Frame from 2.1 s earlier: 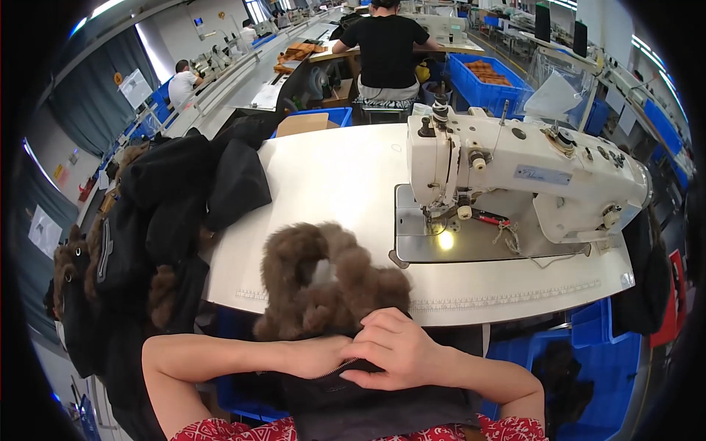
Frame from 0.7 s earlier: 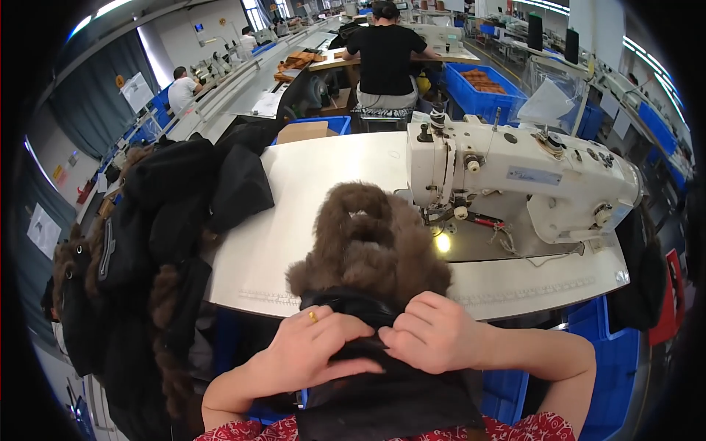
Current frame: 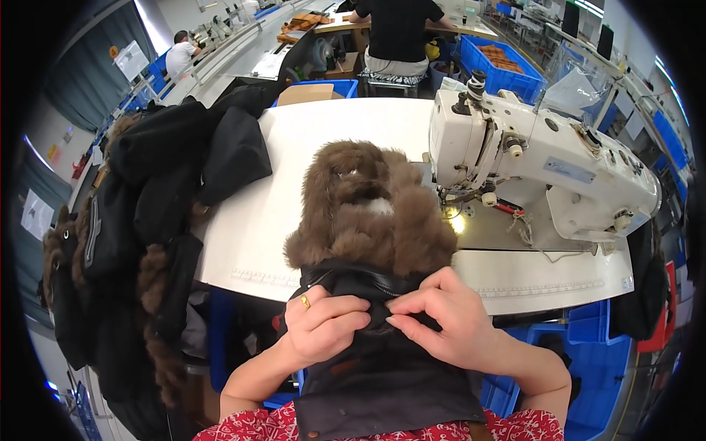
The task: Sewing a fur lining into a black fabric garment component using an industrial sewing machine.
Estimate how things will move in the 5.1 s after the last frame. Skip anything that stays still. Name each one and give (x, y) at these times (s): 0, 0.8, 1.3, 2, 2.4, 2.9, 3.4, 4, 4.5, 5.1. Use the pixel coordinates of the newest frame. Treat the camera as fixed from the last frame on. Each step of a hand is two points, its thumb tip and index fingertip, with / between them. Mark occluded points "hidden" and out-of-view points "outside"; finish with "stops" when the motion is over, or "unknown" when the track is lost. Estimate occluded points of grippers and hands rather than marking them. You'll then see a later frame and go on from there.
black zippered bag with brown fur trim and handles: (370, 265) (371, 273) (370, 249) (364, 245) (353, 242) (351, 233) (348, 261) (346, 245) (350, 240) (335, 215)
left hand: (348, 314)/(364, 312) (361, 326)/(369, 315) (365, 301)/(378, 280) (378, 325)/(379, 305) (381, 306)/(368, 296) (357, 273)/(357, 255) (343, 320)/(344, 308) (347, 307)/(344, 296) (360, 301)/(363, 292) (375, 292)/(370, 265)
right hand: (395, 329)/(398, 310) (413, 340)/(397, 337) (398, 315)/(393, 278) (397, 241)/(392, 235) (404, 211)/(398, 203) (385, 240)/(384, 229) (365, 327)/(369, 309) (370, 309)/(375, 296) (390, 292)/(388, 280) (392, 228)/(377, 213)

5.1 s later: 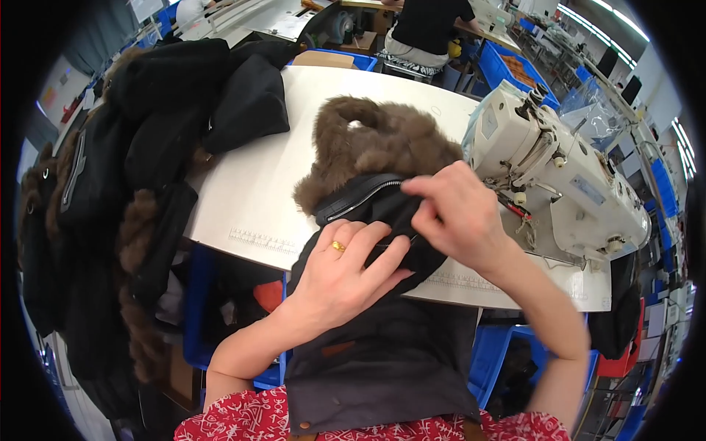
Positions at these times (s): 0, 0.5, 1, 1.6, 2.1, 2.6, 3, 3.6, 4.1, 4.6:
black zippered bag with brown fur trim and handles: (370, 185) (363, 197) (355, 202) (334, 199) (348, 207) (345, 207) (358, 155) (377, 171) (409, 227) (407, 226)
left hand: (395, 273)/(402, 244) (382, 252)/(378, 242) (410, 293)/(398, 218) (328, 245)/(349, 219) (335, 307)/(358, 282) (341, 302)/(353, 304) (462, 377)/(494, 375) (421, 372)/(467, 345) (404, 303)/(414, 287) (410, 305)/(418, 280)
right hand: (427, 210)/(419, 192) (431, 239)/(421, 214) (405, 223)/(407, 217) (398, 195)/(413, 195) (365, 254)/(373, 244) (413, 222)/(441, 215) (389, 237)/(392, 220) (413, 250)/(421, 242) (453, 280)/(480, 282) (437, 302)/(446, 279)

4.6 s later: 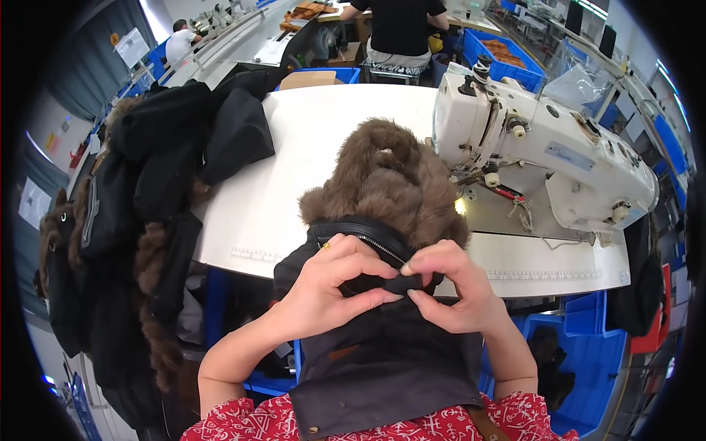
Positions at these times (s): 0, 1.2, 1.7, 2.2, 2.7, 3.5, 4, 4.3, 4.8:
black zippered bag with brown fur trim and handles: (373, 224) (371, 228) (371, 228) (379, 241) stops
left hand: (389, 299)/(391, 274) (392, 298)/(399, 272) (390, 293)/(397, 277) (374, 323)/(392, 318) (394, 316)/(398, 306) (395, 312)/(390, 305) (383, 313)/(386, 303) (382, 309)/(397, 292) (384, 303)/(402, 284)
right hand: (416, 294)/(412, 269) (419, 291)/(413, 274) (419, 287)/(417, 272) (423, 308)/(430, 301) (429, 309)/(434, 309) (427, 311)/(423, 299) (426, 308)/(428, 303) (427, 308)/(426, 300) (428, 302)/(427, 291)

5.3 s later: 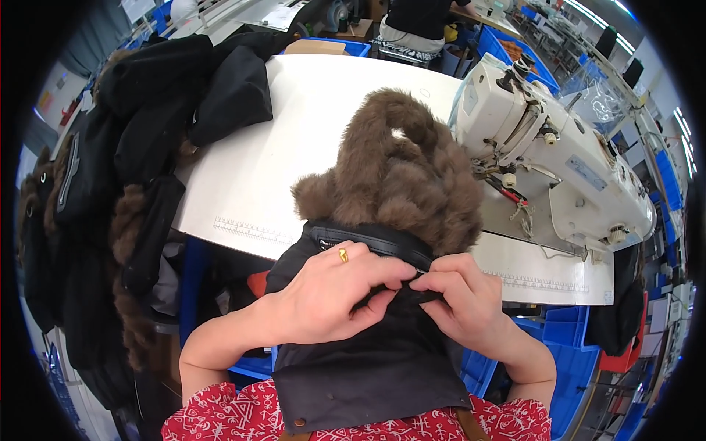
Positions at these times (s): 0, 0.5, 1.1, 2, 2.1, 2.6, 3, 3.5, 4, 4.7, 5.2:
left hand: (384, 296)/(411, 271) (384, 301)/(390, 272) (382, 292)/(400, 276) (373, 297)/(371, 291) (375, 300)/(373, 293) (382, 304)/(377, 291) (377, 305)/(382, 294) (381, 296)/(381, 293) (372, 297)/(381, 288) (379, 295)/(380, 284) (372, 300)/(379, 290)
right hand: (425, 299)/(422, 284) (414, 289)/(415, 275) (412, 304)/(418, 283) (413, 303)/(411, 284) (413, 303)/(405, 295) (410, 299)/(416, 292) (409, 306)/(406, 292) (409, 304)/(413, 287) (413, 298)/(411, 282) (414, 283)/(419, 274) (420, 279)/(417, 270)

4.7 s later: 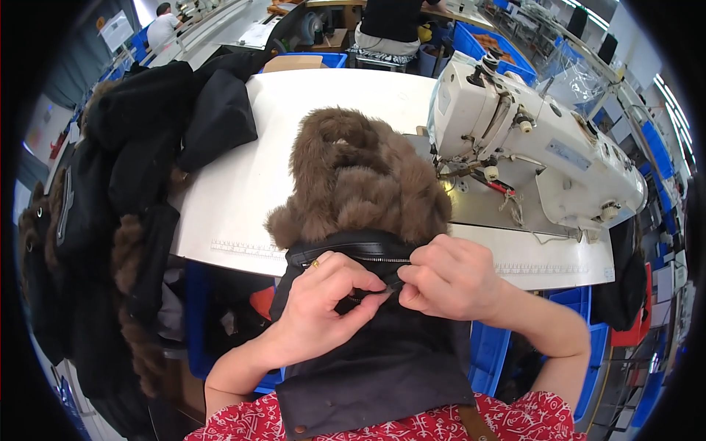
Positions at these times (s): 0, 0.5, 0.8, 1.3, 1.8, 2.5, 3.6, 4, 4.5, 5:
black zippered bag with brown fur trim and handles: (357, 232) (356, 232) (355, 232) (353, 224) (357, 210) (349, 211) (341, 213) (342, 214) stops
left hand: (377, 298)/(376, 288) (371, 304)/(376, 294) (375, 296)/(375, 282) (386, 292)/(380, 273) (356, 238)/(362, 245) (352, 262)/(348, 249) (336, 249)/(349, 248) (346, 275)/(352, 251) (360, 285)/(363, 257) (370, 291)/(358, 282)
right hand: (410, 284)/(414, 274) (415, 279)/(410, 271) (414, 288)/(398, 272) (421, 249)/(403, 237) (386, 254)/(374, 225) (387, 267)/(368, 240) (432, 240)/(429, 228) (384, 278)/(382, 262) (389, 274)/(378, 259) (404, 272)/(400, 273)

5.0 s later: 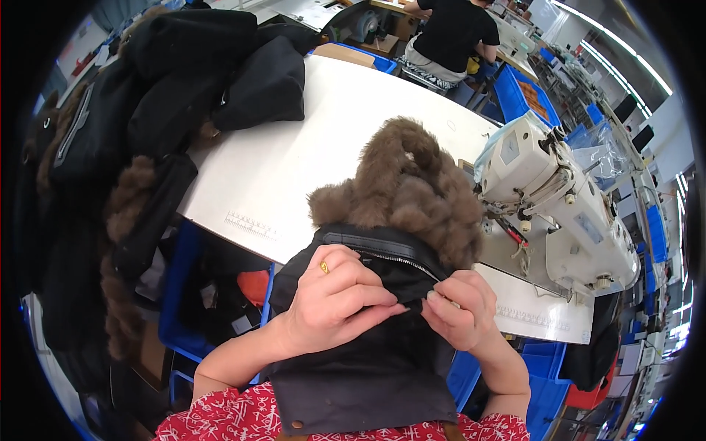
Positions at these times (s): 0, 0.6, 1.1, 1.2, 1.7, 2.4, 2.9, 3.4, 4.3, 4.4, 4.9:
left hand: (392, 306)/(389, 296) (396, 302)/(387, 303) (390, 293)/(400, 283) (388, 297)/(400, 290) (396, 296)/(405, 289) (401, 304)/(403, 296) (407, 308)/(408, 296) (401, 305)/(400, 299) (393, 287)/(393, 278) (392, 284)/(389, 274) (387, 283)/(384, 276)
right hand: (424, 294)/(431, 296) (436, 275)/(450, 277) (425, 296)/(436, 298) (423, 292)/(432, 296) (426, 275)/(432, 275) (430, 288)/(439, 283) (420, 284)/(435, 282) (421, 285)/(431, 284) (416, 275)/(423, 268) (413, 274)/(420, 264) (415, 284)/(420, 271)

